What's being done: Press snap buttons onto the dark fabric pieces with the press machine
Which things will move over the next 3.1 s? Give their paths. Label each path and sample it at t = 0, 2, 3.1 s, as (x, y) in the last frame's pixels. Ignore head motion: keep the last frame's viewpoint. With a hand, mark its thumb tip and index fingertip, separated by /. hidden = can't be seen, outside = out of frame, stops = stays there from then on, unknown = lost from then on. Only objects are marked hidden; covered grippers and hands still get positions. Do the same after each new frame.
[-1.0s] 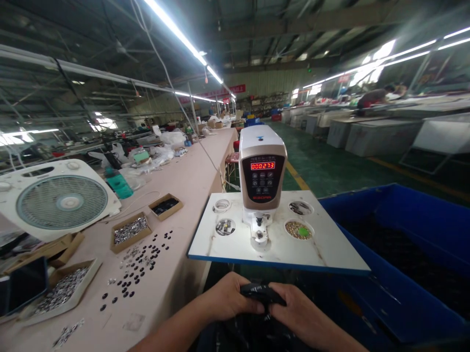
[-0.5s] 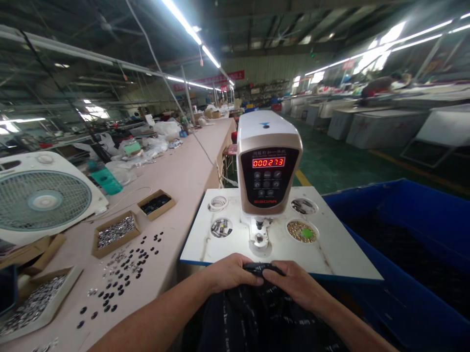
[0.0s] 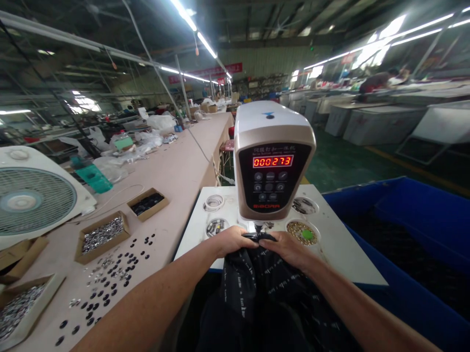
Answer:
left hand: (259, 248)/(256, 246) (253, 232)/(243, 242) (253, 234)/(245, 243)
right hand: (259, 241)/(263, 249) (261, 230)/(264, 239) (262, 229)/(265, 237)

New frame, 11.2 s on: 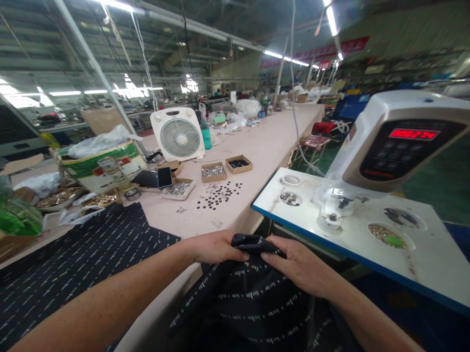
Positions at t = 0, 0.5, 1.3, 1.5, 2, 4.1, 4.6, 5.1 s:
dark patterned fabric piece: (253, 296) (254, 299) (255, 299) (259, 298) (263, 303) hidden hidden (274, 302)
small black snap button: hidden hidden hidden hidden hidden (240, 191) (253, 220) (280, 278)
left hand: (247, 261)/(246, 262) (253, 269)/(257, 263) (248, 268)/(250, 260) (244, 270)/(253, 241) (244, 264)/(250, 268) unknown
right hand: (263, 253)/(261, 258) (262, 266)/(262, 270) (270, 271)/(267, 271) (273, 268)/(266, 266) (273, 263)/(272, 269) (243, 192)/(240, 195) (246, 211)/(244, 210) (281, 287)/(280, 285)

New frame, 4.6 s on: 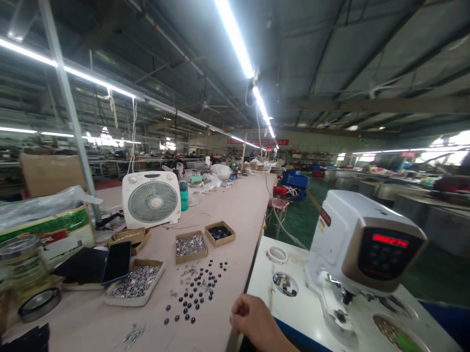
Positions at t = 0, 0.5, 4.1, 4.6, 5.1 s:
small black snap button: (250, 339) outside hidden hidden hidden
right hand: (237, 321)/(234, 319) outside unknown

